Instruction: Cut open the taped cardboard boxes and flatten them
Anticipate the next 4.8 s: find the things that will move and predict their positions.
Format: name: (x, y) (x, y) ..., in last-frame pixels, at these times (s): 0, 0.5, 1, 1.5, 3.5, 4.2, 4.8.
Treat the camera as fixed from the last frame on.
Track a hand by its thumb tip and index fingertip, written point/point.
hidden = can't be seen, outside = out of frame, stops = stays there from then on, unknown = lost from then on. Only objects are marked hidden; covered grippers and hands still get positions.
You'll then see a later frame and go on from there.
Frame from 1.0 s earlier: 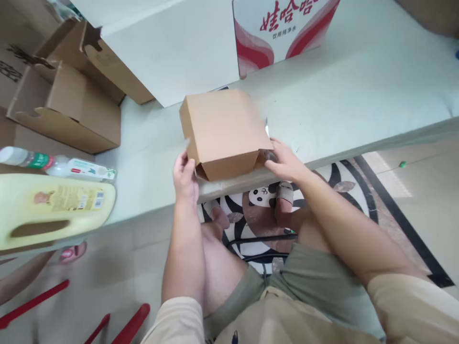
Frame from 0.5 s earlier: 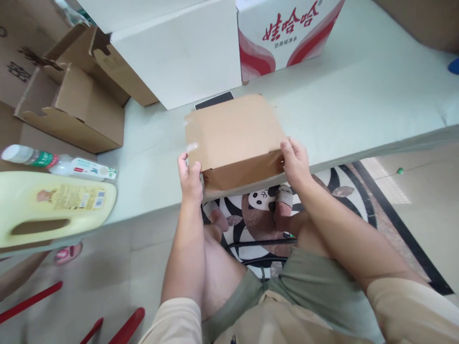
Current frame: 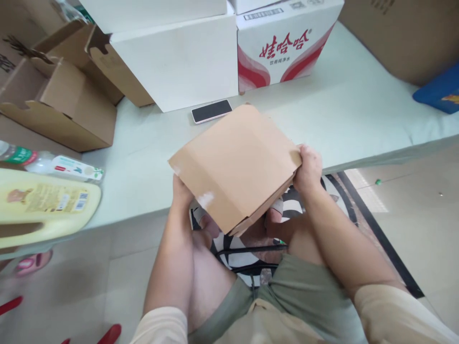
brown cardboard box: (235, 167) (216, 151) (313, 122) (375, 15) (335, 51) stops
brown cardboard box: (63, 105) (63, 105) (63, 105) (63, 105) (201, 170) (226, 160) (228, 133)
white utility knife: (260, 146) (260, 146) (260, 146) (260, 146) (300, 172) (320, 178) (303, 176)
left hand: (200, 168)/(193, 174) (180, 156)/(183, 157) (177, 159)/(186, 160) (183, 155)/(190, 155) (107, 170)/(123, 153) (187, 152)/(193, 146) (181, 153)/(191, 152)
right hand: (302, 142)/(295, 157) (273, 151)/(277, 145) (356, 144)/(354, 142) (343, 80)/(333, 107) (242, 161)/(238, 149) (278, 163)/(269, 154) (270, 175)/(264, 142)

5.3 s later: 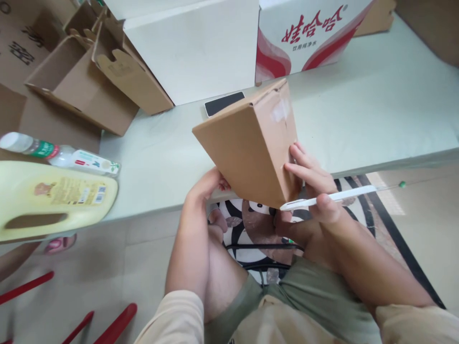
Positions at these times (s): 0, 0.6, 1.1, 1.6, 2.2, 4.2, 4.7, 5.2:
brown cardboard box: (251, 143) (270, 139) (238, 174) (233, 178) (243, 190) hidden (244, 167) (262, 132)
white utility knife: (337, 196) (350, 195) (323, 194) (302, 140) (283, 171) (310, 151) (284, 140) (284, 140)
left hand: (232, 172)/(233, 177) (243, 164)/(243, 178) (210, 155)/(209, 138) (212, 159)/(214, 140) (232, 167)/(234, 145) unknown
right hand: (319, 199)/(282, 167) (319, 189)/(281, 172) (279, 212)/(262, 211) (299, 155)/(310, 143) (271, 172)/(265, 154) (294, 148)/(298, 139) (281, 169)/(267, 173) (271, 173)/(273, 139)

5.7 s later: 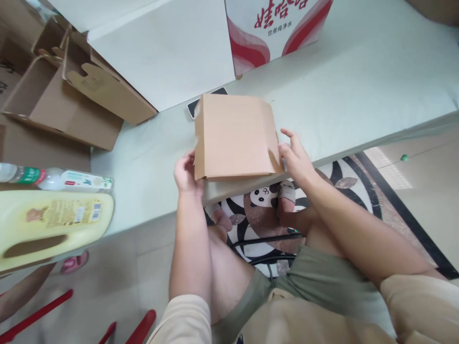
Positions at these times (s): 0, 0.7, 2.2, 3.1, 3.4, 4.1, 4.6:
brown cardboard box: (237, 137) (239, 130) (252, 153) (234, 133) (257, 135) hidden hidden
left hand: (188, 151)/(197, 151) (200, 161)/(195, 140) (216, 160)/(210, 156) (190, 149)/(183, 138) (210, 166)/(212, 146) (194, 155)/(196, 152) (210, 156)/(213, 155)
right hand: (275, 143)/(276, 130) (266, 157)/(279, 128) (314, 135)/(311, 142) (302, 126)/(287, 129) (284, 136)/(283, 137) unknown

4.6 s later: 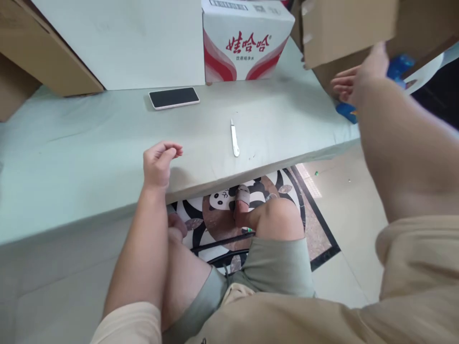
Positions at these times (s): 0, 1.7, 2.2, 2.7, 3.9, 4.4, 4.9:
brown cardboard box: (47, 53) (1, 54) (181, 136) (197, 133) (197, 117) (211, 121) (176, 133)
white utility knife: (235, 139) outside (206, 153) (251, 135) (253, 141) (247, 159) (251, 146)
left hand: (174, 149)/(178, 148) (90, 137)/(81, 132) (102, 140)/(131, 128) (143, 125)/(150, 123) (171, 137)/(192, 158) (183, 141)/(183, 138) (138, 137)/(133, 126)

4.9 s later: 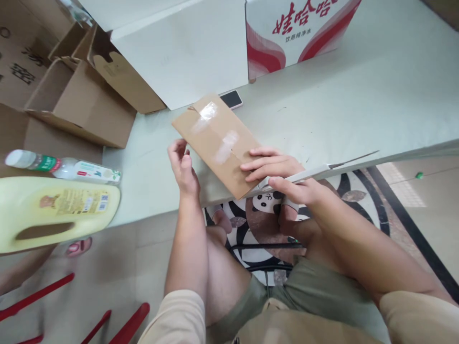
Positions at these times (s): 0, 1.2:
brown cardboard box: (219, 145) (263, 176)
white utility knife: (312, 172) (286, 126)
left hand: (187, 154)/(185, 142) (220, 161)/(233, 146)
right hand: (266, 185)/(246, 188) (280, 166)/(279, 140)

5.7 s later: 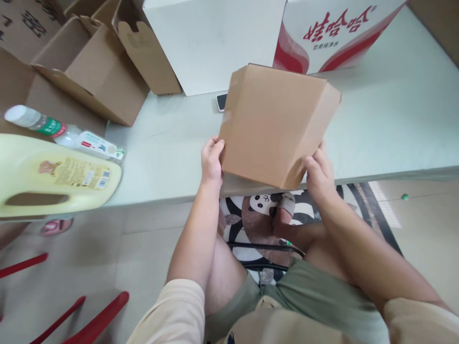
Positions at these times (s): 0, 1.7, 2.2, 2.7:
brown cardboard box: (276, 126) (286, 137) (279, 164) (281, 162)
right hand: (301, 156)/(290, 141) (348, 151)/(334, 160) (360, 158)/(331, 153) unknown

